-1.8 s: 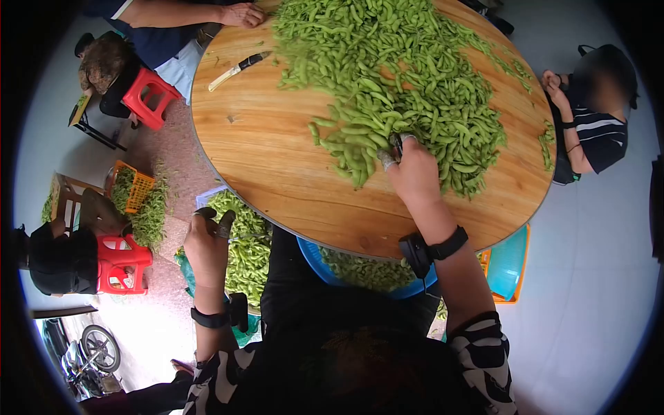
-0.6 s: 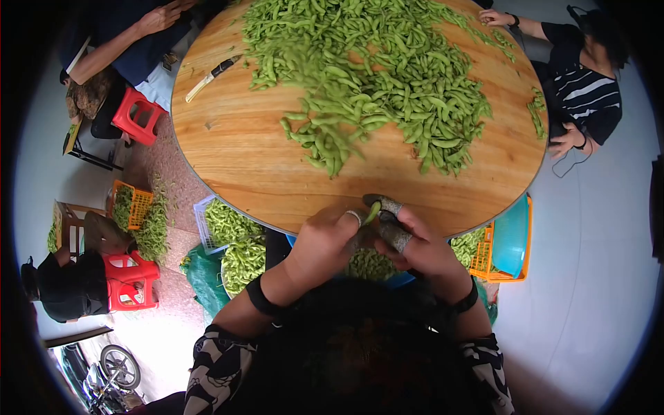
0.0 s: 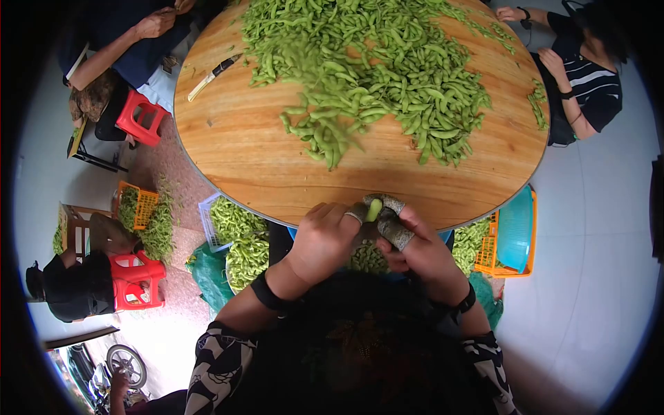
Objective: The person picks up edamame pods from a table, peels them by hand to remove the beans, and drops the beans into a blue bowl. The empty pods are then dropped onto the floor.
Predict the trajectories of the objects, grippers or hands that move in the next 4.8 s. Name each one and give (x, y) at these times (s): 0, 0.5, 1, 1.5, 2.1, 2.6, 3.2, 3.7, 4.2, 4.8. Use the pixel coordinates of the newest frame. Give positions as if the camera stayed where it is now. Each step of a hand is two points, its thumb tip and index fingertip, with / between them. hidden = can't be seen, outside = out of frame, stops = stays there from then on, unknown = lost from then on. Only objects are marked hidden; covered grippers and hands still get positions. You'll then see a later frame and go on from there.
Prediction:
small black-handled knife: (390, 215) (394, 214) (388, 207) (376, 239) (384, 212) (323, 185) (372, 160) (374, 207) (356, 217) (361, 222)
green edamame pod: (373, 210) (367, 219) (360, 219) (354, 209) (358, 233) hidden hidden hidden hidden hidden
green edamame pod: hidden hidden hidden hidden hidden hidden (352, 154) (321, 201) (336, 215) (341, 217)
left hand: (354, 231)/(359, 214) (355, 239)/(363, 230) (348, 239)/(354, 234) (340, 226)/(344, 223) (348, 230)/(358, 240) (210, 217)/(210, 217) (293, 204)/(292, 193) (321, 218)/(326, 204) (327, 225)/(332, 217) (333, 228)/(329, 218)
right hand: (384, 226)/(373, 205) (371, 232)/(380, 198) (377, 223)/(382, 201) (362, 242)/(366, 224) (366, 221)/(364, 219) (329, 193)/(331, 182) (365, 168)/(370, 157) (360, 219)/(359, 195) (355, 235)/(339, 205) (356, 237)/(344, 214)

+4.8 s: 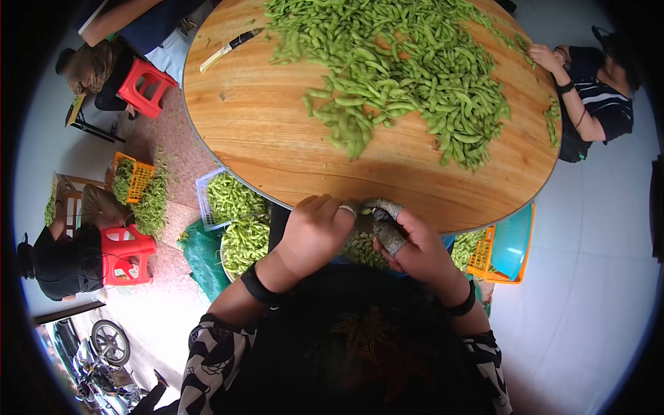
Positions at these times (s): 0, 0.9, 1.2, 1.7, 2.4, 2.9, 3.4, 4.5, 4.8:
small black-handled knife: (386, 218) (392, 219) (388, 232) (374, 216) (385, 219) (395, 145) (395, 197) (387, 222) (387, 219)
green edamame pod: (365, 211) (374, 234) (355, 224) (322, 206) (278, 183) hidden hidden hidden hidden
green edamame pod: hidden hidden hidden hidden hidden (360, 135) (351, 183) (369, 216) (368, 212)
left hand: (354, 221)/(352, 211) (359, 248)/(370, 244) (352, 234)/(364, 227) (347, 233)/(361, 229) (274, 204)/(277, 189) (297, 197)/(299, 176) (351, 210)/(359, 195) (359, 238)/(357, 225) (357, 226)/(355, 210)
right hand: (380, 233)/(368, 208) (387, 234)/(396, 219) (380, 238)/(385, 218) (372, 227)/(375, 207) (374, 225)/(376, 208) (374, 150)/(378, 149) (386, 210)/(381, 183) (388, 229)/(366, 212) (381, 226)/(369, 218)

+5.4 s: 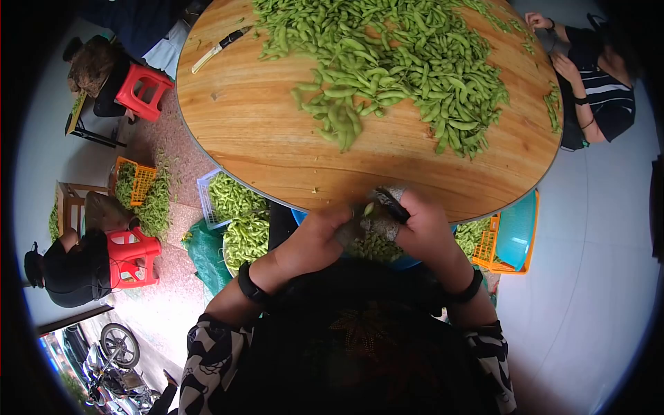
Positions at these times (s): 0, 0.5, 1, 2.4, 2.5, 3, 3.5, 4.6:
small black-handled knife: (392, 205) (398, 208) (384, 231) (383, 201) (375, 214) (362, 136) (392, 178) (392, 237)
green edamame pod: (368, 210) (368, 221) (366, 240) (329, 187) (343, 181) hidden hidden hidden
green edamame pod: hidden hidden hidden hidden hidden hidden (356, 179) (359, 204)
left hand: (357, 230)/(361, 231) (356, 238)/(366, 237) (346, 255)/(354, 248) (314, 197)/(317, 182) (326, 201)/(333, 187) (218, 216)/(214, 196) (332, 195)/(343, 175) (352, 213)/(360, 193)
right hand: (380, 218)/(379, 191) (376, 227)/(372, 215) (372, 240)/(382, 226) (378, 207)/(383, 189) (376, 221)/(378, 204) (349, 143)/(358, 124) (367, 191)/(369, 166) (376, 196)/(366, 200)

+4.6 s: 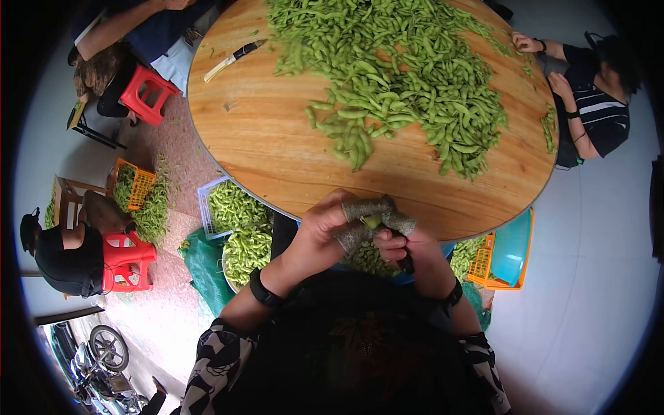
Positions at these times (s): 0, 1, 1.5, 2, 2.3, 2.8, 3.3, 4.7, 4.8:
small black-handled knife: (400, 252) (398, 230) (399, 224) (402, 226) (410, 232) (399, 236) (372, 140) (405, 218) (403, 219)
green edamame pod: (371, 221) (382, 224) (382, 214) (382, 217) (382, 226) (358, 213) hidden hidden hidden
left hand: (365, 230)/(375, 211) (374, 241)/(375, 232) (367, 229)/(363, 226) (372, 232)/(367, 228) (372, 231)/(375, 250) (345, 235)/(359, 220) (219, 221)/(201, 200) (376, 230)/(383, 216) (369, 229)/(378, 214)
right hand: (387, 214)/(377, 218) (394, 239)/(379, 222) (400, 247)/(389, 214) (402, 245)/(389, 233) (405, 244)/(393, 236) (391, 239)/(401, 224) (367, 154)/(377, 138) (401, 236)/(390, 209) (399, 236)/(387, 210)

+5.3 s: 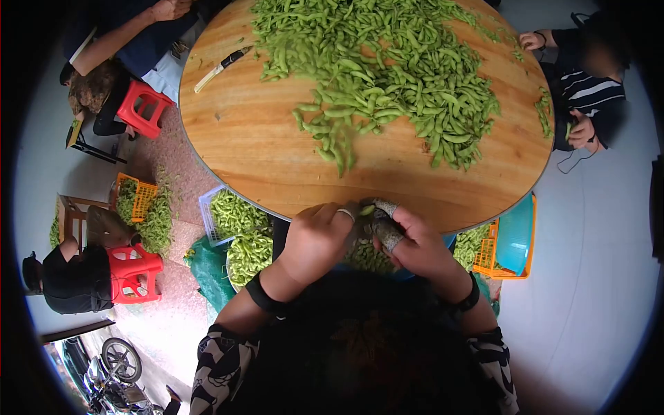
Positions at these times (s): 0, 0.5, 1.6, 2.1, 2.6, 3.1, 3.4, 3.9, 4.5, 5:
small black-handled knife: (385, 217) (391, 216) (380, 236) (370, 169) (393, 229) (375, 215) (376, 217) (379, 221) (394, 219) (380, 242)
green edamame pod: (366, 211) (361, 211) (357, 260) hidden hidden hidden hidden hidden hidden hidden
green edamame pod: hidden hidden hidden hidden (346, 193) (346, 205) (354, 213) (359, 220) (367, 220) (347, 217)
left hand: (347, 226)/(347, 219) (355, 227)/(360, 229) (360, 262)/(356, 257) (230, 220)/(222, 223) (352, 214)/(360, 202) (345, 221)/(352, 206) (352, 231)/(359, 221) (355, 231)/(350, 217) (361, 235)/(363, 237) (336, 232)/(343, 224)
right hand: (382, 235)/(367, 213) (378, 223)/(371, 210) (364, 253)/(366, 236) (349, 180)/(363, 166) (375, 193)/(373, 193) (370, 233)/(359, 200) (375, 234)/(359, 207) (371, 231)/(358, 214) (382, 231)/(377, 218) (378, 243)/(378, 226)

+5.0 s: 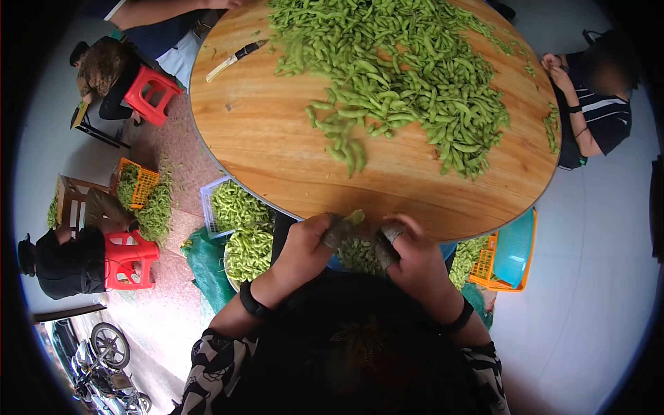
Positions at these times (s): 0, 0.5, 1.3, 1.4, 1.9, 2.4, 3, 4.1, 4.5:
small black-handled knife: (387, 245) (399, 226) (391, 231) (389, 236) (370, 156) (383, 219) (381, 229) (394, 219) (392, 224)
green edamame pod: (355, 218) (376, 244) hidden hidden hidden hidden hidden hidden hidden
green edamame pod: hidden hidden hidden hidden hidden (353, 193) (363, 223) (364, 229) (367, 238)
left hand: (343, 232)/(351, 224) (377, 252)/(379, 260) (360, 242)/(360, 243) (346, 243)/(353, 236) (224, 203)/(211, 203) (350, 216)/(359, 203) (354, 239)/(356, 228) (357, 233)/(365, 245) (359, 246)/(376, 235)
right hand: (384, 246)/(386, 229) (384, 239)/(381, 239) (380, 244)/(377, 223) (382, 246)/(378, 228) (362, 170)/(377, 152) (369, 233)/(377, 199) (377, 243)/(362, 216) (382, 226)/(378, 211) (378, 236)/(381, 225)

